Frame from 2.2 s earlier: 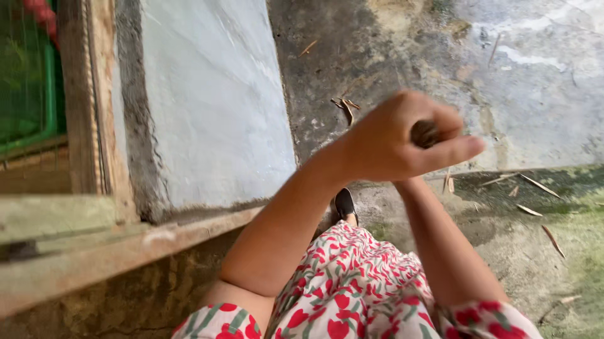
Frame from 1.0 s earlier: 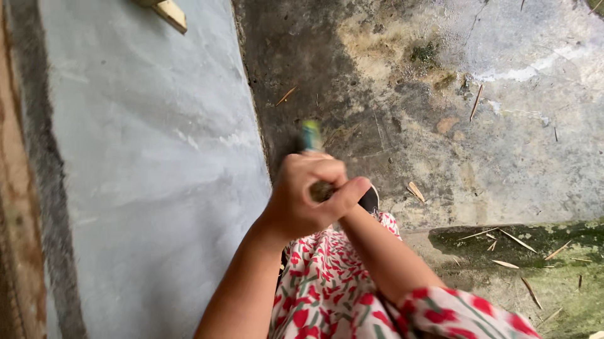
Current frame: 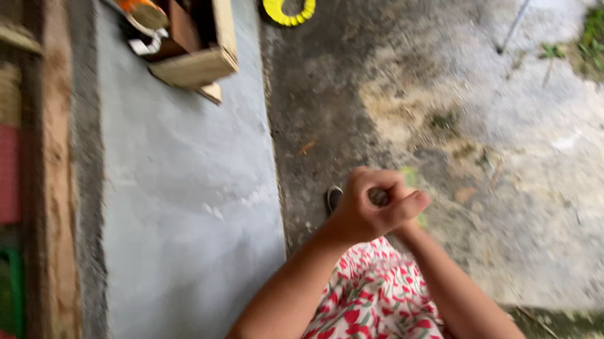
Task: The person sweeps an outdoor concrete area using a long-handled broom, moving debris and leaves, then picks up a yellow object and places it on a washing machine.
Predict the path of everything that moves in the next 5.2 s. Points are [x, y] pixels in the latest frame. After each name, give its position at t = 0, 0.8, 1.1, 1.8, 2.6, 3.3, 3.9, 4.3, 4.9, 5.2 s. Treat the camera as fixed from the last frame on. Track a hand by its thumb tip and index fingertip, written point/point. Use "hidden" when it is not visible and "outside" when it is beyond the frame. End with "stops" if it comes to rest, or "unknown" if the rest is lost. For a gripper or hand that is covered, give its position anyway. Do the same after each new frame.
long-handled broom with blue head and green bristles: [394, 196] [475, 116] [429, 16] outside [345, 8] outside outside outside outside outside
yellow ring-shaped shower visor: [288, 8] [288, 8] [288, 8] [288, 8] [288, 8] outside outside outside outside outside
left hand: [423, 201]/[391, 214] [448, 122]/[436, 125] outside [324, 13]/[324, 15] [314, 29]/[307, 19] outside outside outside outside outside
right hand: [388, 188]/[393, 186] [454, 140]/[452, 145] [400, 52]/[403, 52] outside [337, 9]/[344, 12] outside outside outside outside outside

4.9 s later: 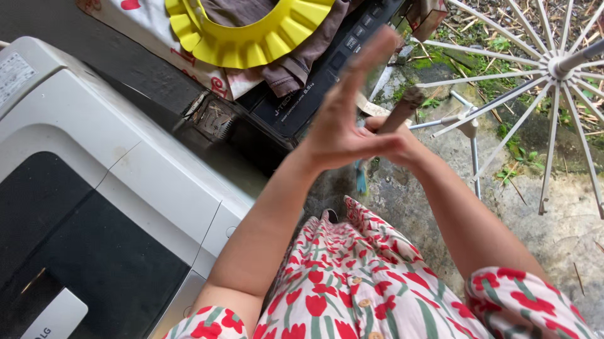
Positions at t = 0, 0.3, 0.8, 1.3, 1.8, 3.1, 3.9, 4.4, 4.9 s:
long-handled broom with blue head and green bristles: [387, 127] [410, 111] [407, 131] [433, 192] [393, 188] outside [493, 333] outside outside
left hand: [391, 125]/[363, 49] [453, 108]/[431, 117] [471, 97]/[447, 115] [439, 160]/[409, 164] [378, 212]/[372, 230] outside outside outside outside
right hand: [362, 133]/[369, 139] [361, 123]/[362, 115] [368, 132]/[373, 133] [396, 169]/[399, 173] [363, 212]/[367, 209] [381, 325]/[387, 313] [445, 325]/[446, 314] outside outside

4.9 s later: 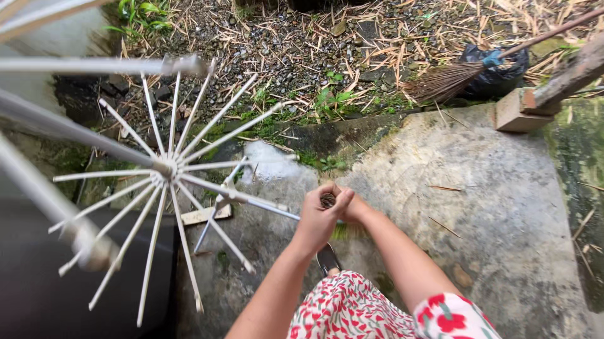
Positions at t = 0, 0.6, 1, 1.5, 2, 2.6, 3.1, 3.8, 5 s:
long-handled broom with blue head and green bristles: [335, 209] [368, 146] [531, 277] [511, 65] outside outside outside outside outside
left hand: [351, 192]/[340, 206] [374, 160]/[359, 167] [513, 246]/[499, 248] [572, 95]/[553, 91] outside outside outside outside outside
right hand: [325, 210]/[322, 193] [350, 149]/[358, 147] [461, 258]/[472, 244] [470, 71]/[466, 78] outside outside outside outside outside

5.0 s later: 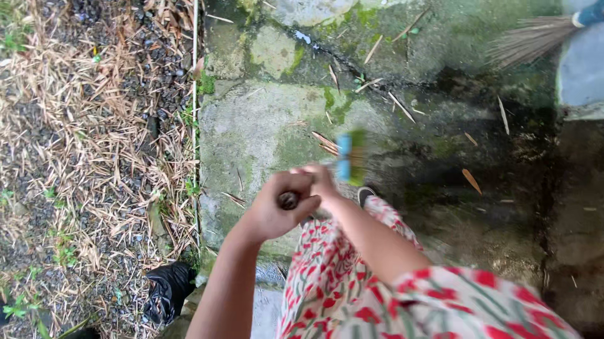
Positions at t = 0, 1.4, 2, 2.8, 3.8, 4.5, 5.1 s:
long-handled broom with blue head and green bristles: [321, 174] [231, 17] outside outside outside [146, 45] [77, 69]
left hand: [317, 208]/[308, 209] outside outside outside outside outside [74, 43]/[82, 39]
right hand: [300, 179]/[302, 179] [235, 47]/[238, 54] outside outside outside [207, 62]/[206, 61] [143, 81]/[142, 82]

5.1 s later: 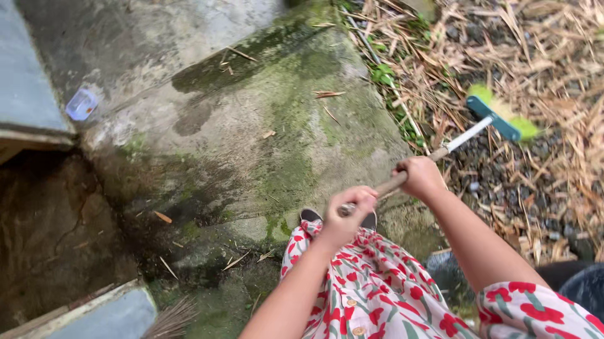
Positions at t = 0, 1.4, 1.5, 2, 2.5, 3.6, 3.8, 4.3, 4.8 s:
long-handled broom with blue head and green bristles: [429, 160] outside outside outside outside outside outside outside outside
left hand: [372, 201]/[366, 210] outside outside outside outside outside outside outside outside
right hand: [388, 176]/[393, 173] [117, 42]/[124, 44] [142, 26]/[146, 26] outside outside outside outside outside outside

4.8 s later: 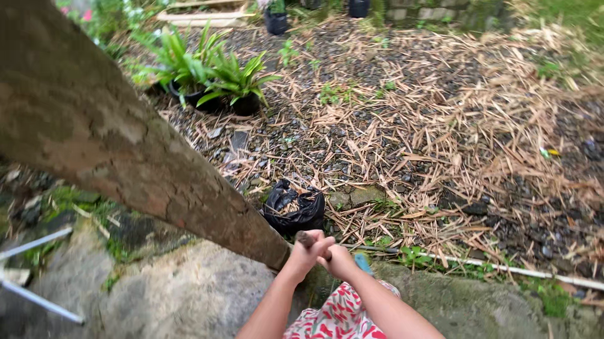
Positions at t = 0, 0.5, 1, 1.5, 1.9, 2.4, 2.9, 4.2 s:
long-handled broom with blue head and green bristles: [335, 259] [299, 252] [287, 251] [297, 249] [297, 249] hidden hidden hidden
left hand: [334, 241]/[323, 250] [270, 221]/[268, 222] [253, 224]/[254, 220] [363, 279]/[364, 275] outside outside outside unknown
right hand: [317, 260]/[321, 254] [268, 245]/[269, 235] [256, 244]/[267, 224] [400, 298]/[406, 289] outside outside outside unknown

